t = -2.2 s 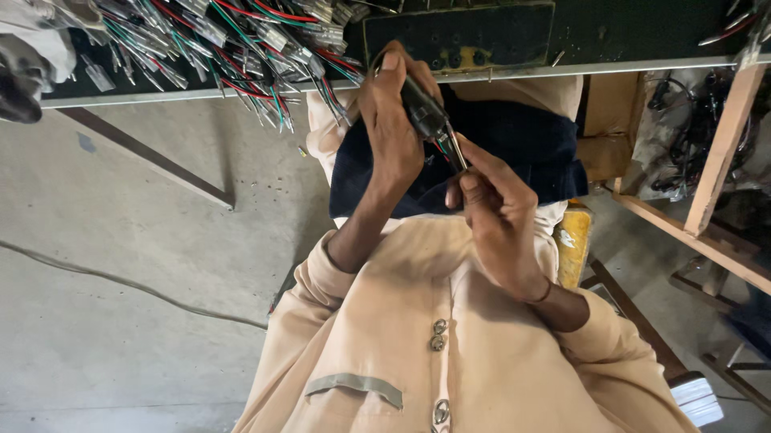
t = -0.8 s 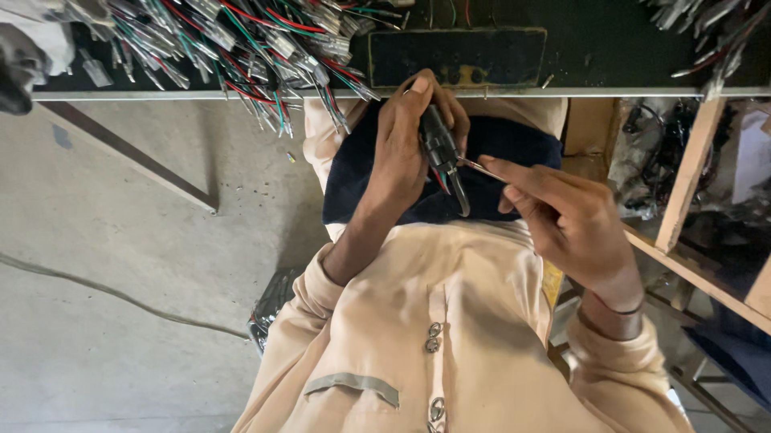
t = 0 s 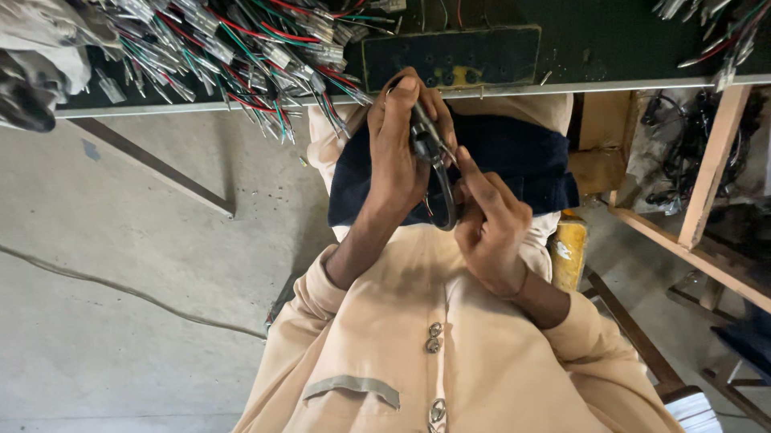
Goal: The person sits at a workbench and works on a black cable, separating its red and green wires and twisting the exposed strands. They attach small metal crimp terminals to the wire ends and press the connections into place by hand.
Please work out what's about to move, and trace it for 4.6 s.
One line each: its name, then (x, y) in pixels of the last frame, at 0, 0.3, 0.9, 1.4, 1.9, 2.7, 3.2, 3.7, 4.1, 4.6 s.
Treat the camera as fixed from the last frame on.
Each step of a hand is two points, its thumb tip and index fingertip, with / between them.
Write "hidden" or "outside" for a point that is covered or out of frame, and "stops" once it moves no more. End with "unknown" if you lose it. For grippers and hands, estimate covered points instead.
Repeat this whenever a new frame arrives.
black cylindrical switch with cable: (425, 135) (424, 136) (397, 140) (383, 173) (429, 154) (469, 188) (475, 190) (477, 196) (470, 186) (465, 188)
thin metal pick rod: (447, 150) (454, 149) (435, 165) (419, 223) (474, 174) (518, 192) (546, 204) (519, 195) (525, 190) (514, 192)
left hand: (405, 83)/(425, 115) (402, 78)/(420, 108) (365, 66)/(385, 107) (339, 131)/(353, 143) (426, 183)/(433, 127) (477, 193)/(464, 155) (485, 194)/(473, 157) (499, 217)/(495, 166) (492, 208)/(484, 158) (483, 211)/(477, 164)
right hand: (480, 201)/(465, 149) (491, 186)/(463, 142) (424, 174)/(417, 169) (406, 201)/(411, 184) (452, 192)/(459, 179) (507, 201)/(494, 194) (515, 200)/(495, 192) (573, 198)/(536, 177) (590, 209)/(546, 187) (571, 207)/(531, 191)

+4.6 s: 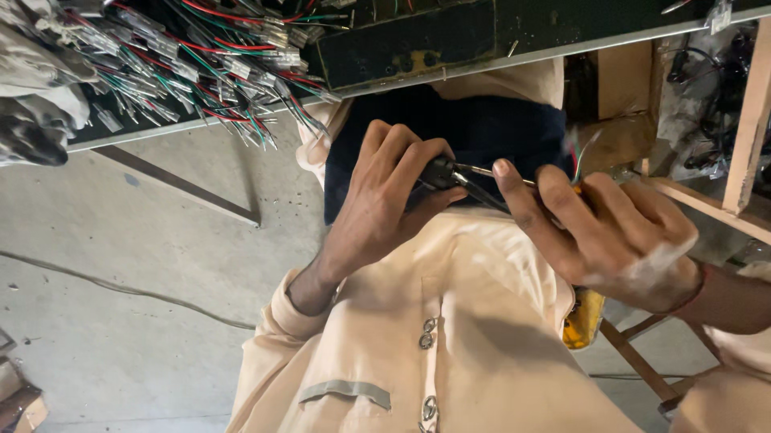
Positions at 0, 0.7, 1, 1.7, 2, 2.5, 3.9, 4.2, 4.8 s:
black cylindrical switch with cable: (438, 173) (443, 169) (441, 168) (440, 165) (453, 186) (456, 208) (453, 203) (460, 189) (468, 176)
thin metal pick rod: (488, 172) (488, 185) (487, 184) (502, 179) (495, 187) (485, 198) (479, 198) (489, 176) (515, 185)
left hand: (461, 195)/(445, 148) (469, 193)/(451, 144) (465, 186)/(444, 139) (460, 175)/(436, 138) (463, 205)/(456, 160) (468, 234)/(470, 180) (459, 238)/(465, 179) (464, 224)/(471, 162) (476, 191)/(476, 144)
right hand: (551, 182)/(501, 169) (556, 204)/(499, 178) (558, 200)/(497, 173) (540, 177)/(481, 150) (553, 196)/(498, 165) (557, 188)/(510, 191) (572, 190)/(496, 185) (589, 170)/(517, 164) (502, 188)/(498, 172)

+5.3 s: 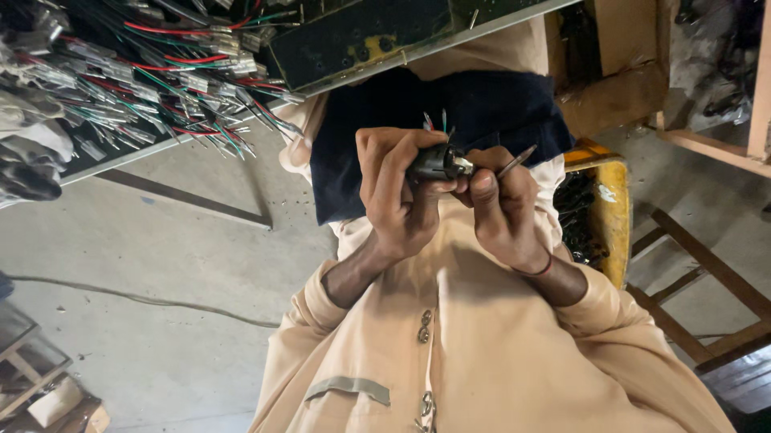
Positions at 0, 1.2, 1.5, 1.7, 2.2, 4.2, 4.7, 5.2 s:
black cylindrical switch with cable: (436, 164) (701, 82) hidden hidden hidden hidden hidden hidden
thin metal pick rod: (516, 161) (723, 93) (709, 46) (729, 42) outside hidden outside outside
left hand: (461, 175)/(433, 139) (460, 175)/(486, 124) (440, 181)/(458, 131) (426, 173)/(435, 123) (406, 182)/(408, 155) (428, 182)/(431, 148) (430, 180)/(434, 146) (380, 128)/(381, 97)
right hand: (484, 182)/(466, 177) (693, 94)/(689, 94) (713, 9)/(715, 18) (689, 39)/(672, 47) (764, 46)/(720, 31) unknown

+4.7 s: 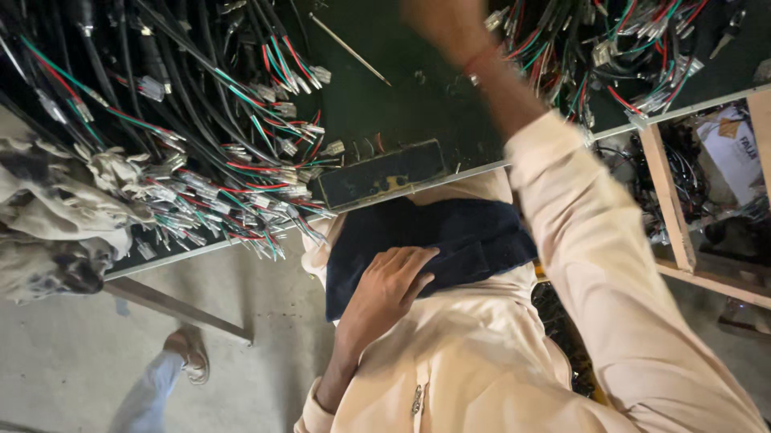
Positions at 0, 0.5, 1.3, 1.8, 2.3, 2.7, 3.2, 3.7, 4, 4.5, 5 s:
black cylindrical switch with cable: hidden hidden (447, 241) (403, 230) (417, 239) (414, 249) (423, 251) (414, 257) (410, 247) (413, 274) (415, 267)
left hand: (430, 279)/(432, 251) (399, 234)/(406, 212) (448, 250)/(461, 257) (413, 236)/(420, 231) (412, 243)/(412, 241) (409, 233)/(409, 234) (416, 235)/(417, 233) (414, 237)/(417, 233) (403, 252)/(399, 246) (400, 240)/(400, 239) (391, 225)/(398, 225)

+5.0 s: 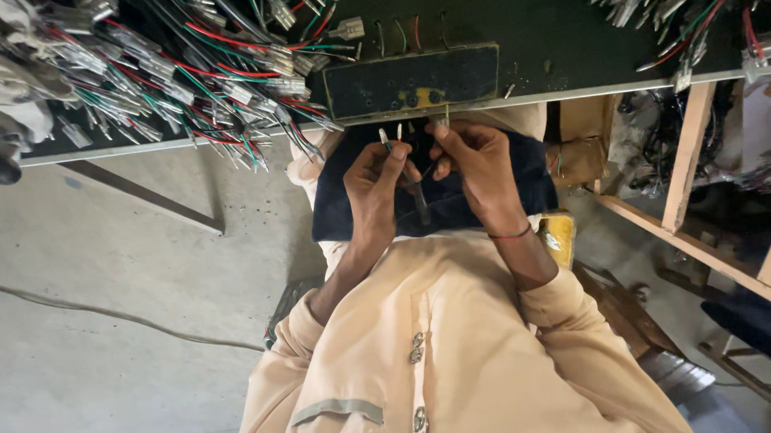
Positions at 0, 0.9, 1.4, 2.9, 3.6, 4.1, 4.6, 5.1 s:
black cylindrical switch with cable: (419, 200) (427, 194) (423, 201) (429, 187) (429, 188) (420, 186) (420, 183) (419, 190)
left hand: (401, 147)/(407, 147) (404, 149)/(409, 151) (405, 152)/(408, 153) (426, 115)/(431, 124) (407, 126)/(413, 141) (403, 115)/(399, 128) (389, 124)/(387, 149) (389, 116)/(390, 144)
right hand: (439, 124)/(426, 127) (440, 117)/(426, 118) (443, 129)/(428, 123) (437, 129)/(429, 141) (424, 131)/(419, 137) (422, 130)/(415, 132) (420, 124)/(414, 129) (425, 123)/(413, 126)

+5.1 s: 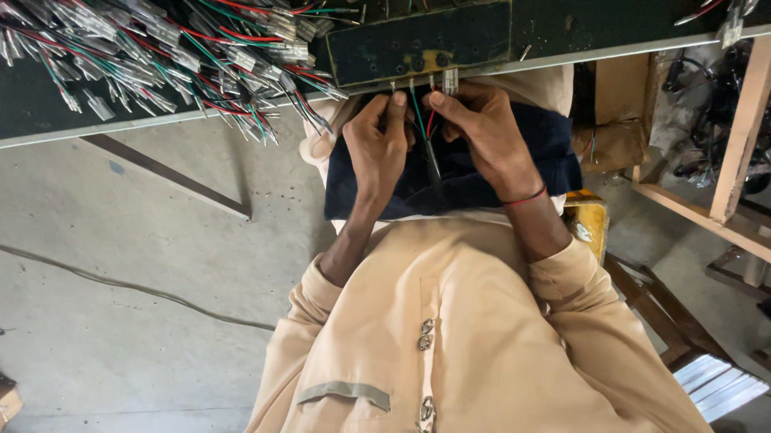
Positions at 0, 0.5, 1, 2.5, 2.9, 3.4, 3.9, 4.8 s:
black cylindrical switch with cable: (432, 166) (420, 153) (422, 158) (559, 140) (558, 152) (530, 147) (523, 143) (504, 197)
keys with black heads: hidden hidden hidden (588, 136) (584, 148) outside (634, 128) (568, 155)
left hand: (401, 88)/(402, 119) (395, 68)/(408, 96) (433, 107)/(443, 128) (582, 148)/(561, 135) (569, 161)/(559, 149) (563, 149)/(548, 147) (537, 151)/(539, 130) (515, 251)/(509, 185)
right hand: (439, 94)/(427, 99) (424, 134)/(406, 126) (419, 128)/(401, 115) (590, 147)/(592, 129) (581, 162)/(591, 161) (745, 124)/(728, 110) (603, 124)/(606, 114) (460, 250)/(448, 227)

